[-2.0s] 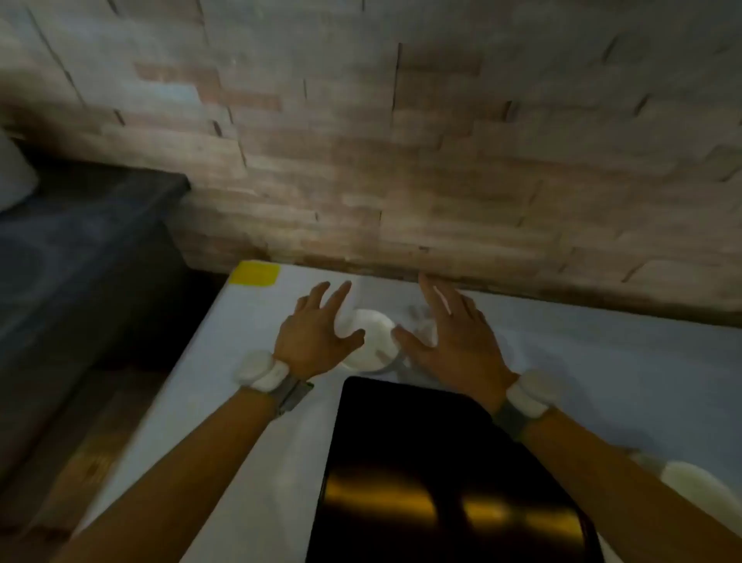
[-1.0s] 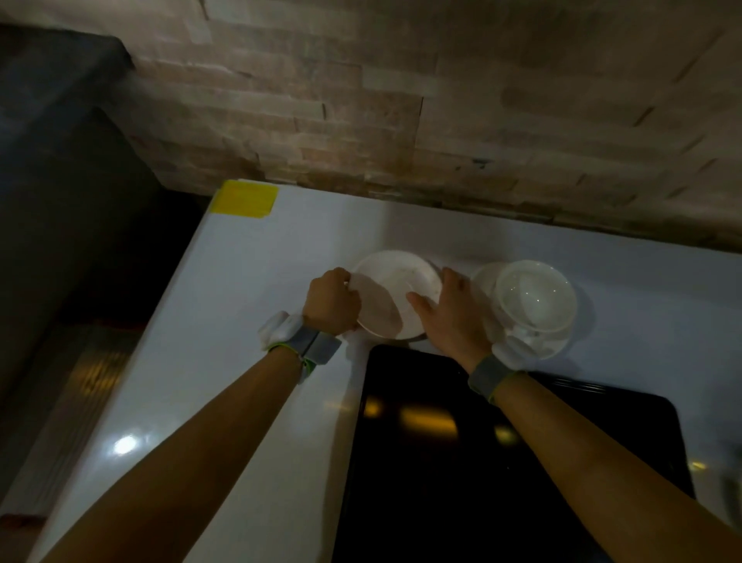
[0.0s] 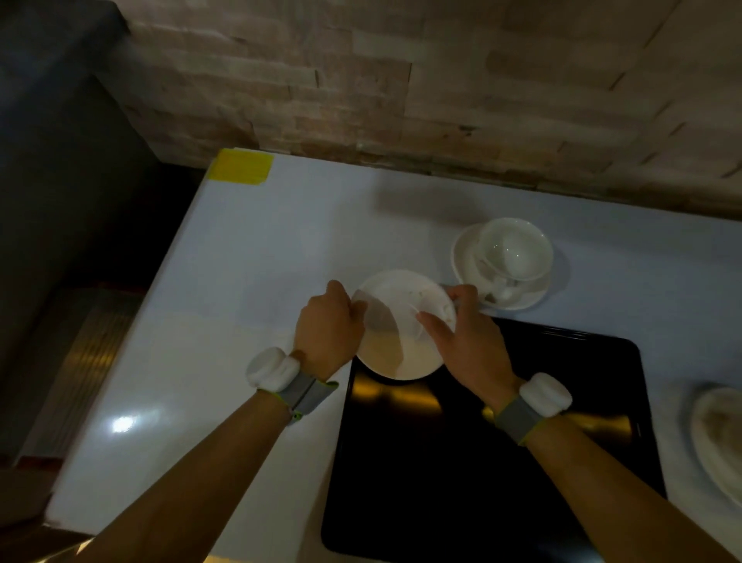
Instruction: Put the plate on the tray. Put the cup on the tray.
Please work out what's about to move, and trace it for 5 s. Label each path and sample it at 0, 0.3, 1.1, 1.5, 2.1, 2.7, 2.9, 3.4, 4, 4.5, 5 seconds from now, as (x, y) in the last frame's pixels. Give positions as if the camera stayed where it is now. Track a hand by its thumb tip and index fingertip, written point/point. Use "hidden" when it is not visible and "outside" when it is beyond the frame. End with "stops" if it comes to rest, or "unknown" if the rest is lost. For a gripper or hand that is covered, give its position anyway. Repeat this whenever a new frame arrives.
plain white saucer: (401, 324) (406, 338) (409, 353) stops
white cup with handle: outside outside outside outside outside outside outside (728, 382) (644, 364) (642, 366) (653, 369)
left hand: (363, 297)/(344, 304) (367, 311)/(344, 312) (372, 328)/(353, 316) (465, 353)/(446, 312) (655, 383)/(649, 349) outside outside (684, 373)/(679, 339) (614, 362)/(604, 334) (609, 360)/(600, 326) (587, 321)/(573, 335)
right hand: (419, 312)/(444, 295) (423, 327)/(448, 315) (434, 342)/(461, 336) (522, 366)/(530, 362) outside outside outside outside (672, 363)/(658, 349) (664, 365)/(654, 352) (676, 338)/(675, 341)

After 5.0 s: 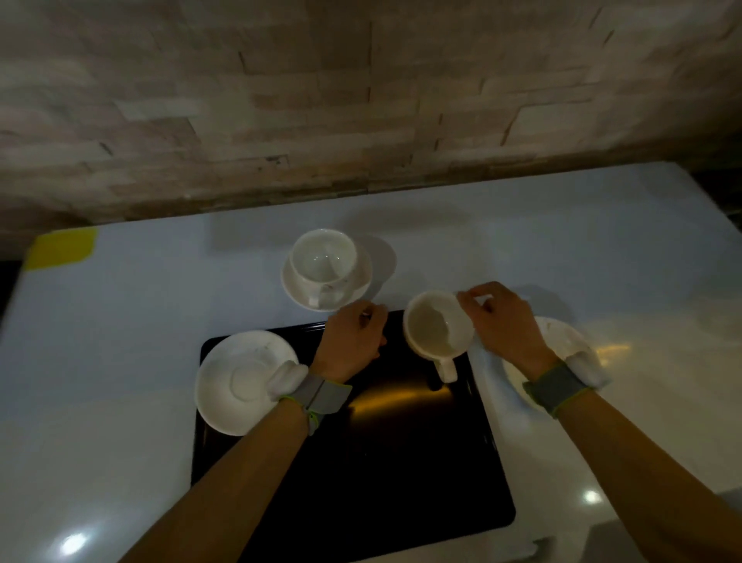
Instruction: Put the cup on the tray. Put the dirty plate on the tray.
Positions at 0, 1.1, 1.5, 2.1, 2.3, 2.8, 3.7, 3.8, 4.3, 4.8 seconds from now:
white cup with handle: (323, 260) (326, 260) (328, 263) (359, 311) (363, 327) (363, 335) (366, 342) stops
left hand: (382, 304)/(383, 317) (301, 263)/(300, 254) (303, 271)/(301, 260) (332, 321)/(327, 309) (338, 336)/(333, 326) (341, 346)/(335, 339) (390, 314)/(392, 320) (424, 311)/(426, 318) (539, 335)/(526, 323) (518, 341)/(503, 328)
right hand: (459, 294)/(467, 295) (339, 263)/(343, 246) (349, 267)/(346, 249) (382, 312)/(377, 288) (385, 324)/(381, 292) (391, 328)/(388, 295) (443, 322)/(440, 321) (466, 321)/(466, 326) (604, 358)/(609, 355) (590, 381)/(593, 403)

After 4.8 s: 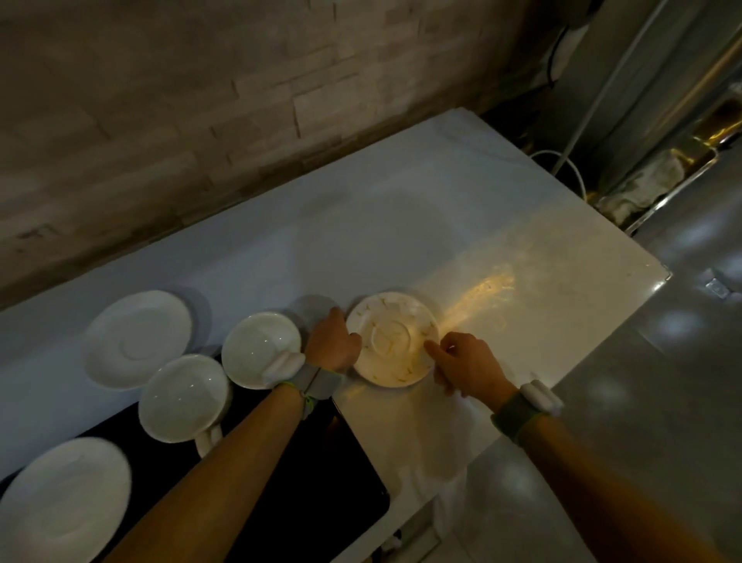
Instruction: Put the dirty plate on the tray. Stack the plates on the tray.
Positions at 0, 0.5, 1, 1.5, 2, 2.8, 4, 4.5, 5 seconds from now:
stained white saucer: (393, 339) (393, 320) (245, 336) (84, 436) (68, 497) (88, 492) (89, 512) stops
plain white saucer: (137, 339) (137, 339) (137, 339) (137, 339) (137, 339) (137, 339) (125, 342) (117, 343) (41, 383)
left hand: (353, 330)/(342, 322) (340, 317)/(335, 322) (160, 359)/(160, 368) outside outside outside (78, 355)/(80, 363) (66, 360)/(73, 371) outside
right hand: (425, 340)/(434, 358) (432, 311)/(439, 333) (275, 315)/(298, 336) (107, 406)/(139, 419) (78, 472)/(105, 481) (88, 474)/(137, 461) (166, 314)/(196, 331) (164, 316)/(174, 327) (99, 342)/(133, 349)

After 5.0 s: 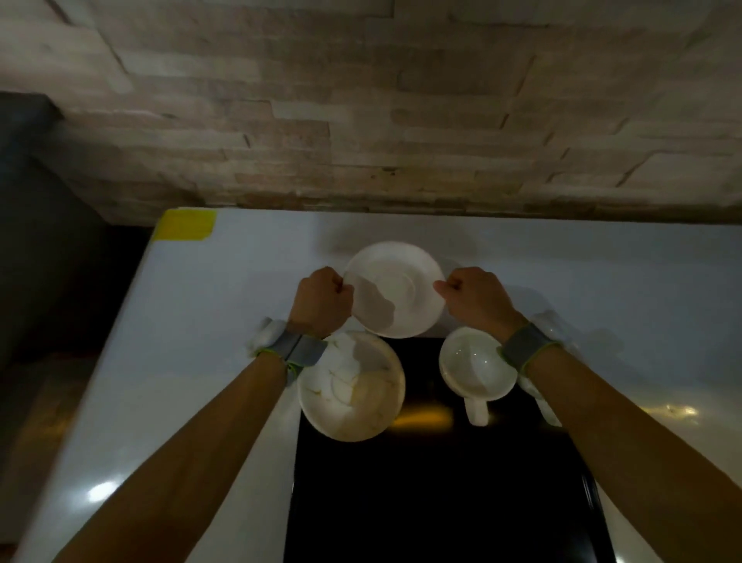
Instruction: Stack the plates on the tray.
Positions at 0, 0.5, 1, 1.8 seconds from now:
plain white saucer: (394, 289) (350, 361) (349, 388) (347, 396)
left hand: (346, 284)/(339, 294) (295, 358)/(289, 367) (298, 380)/(291, 391) (299, 361)/(291, 382)
right hand: (437, 281)/(449, 300) (393, 347)/(412, 366) (393, 375)/(411, 397) (402, 367)/(427, 394)

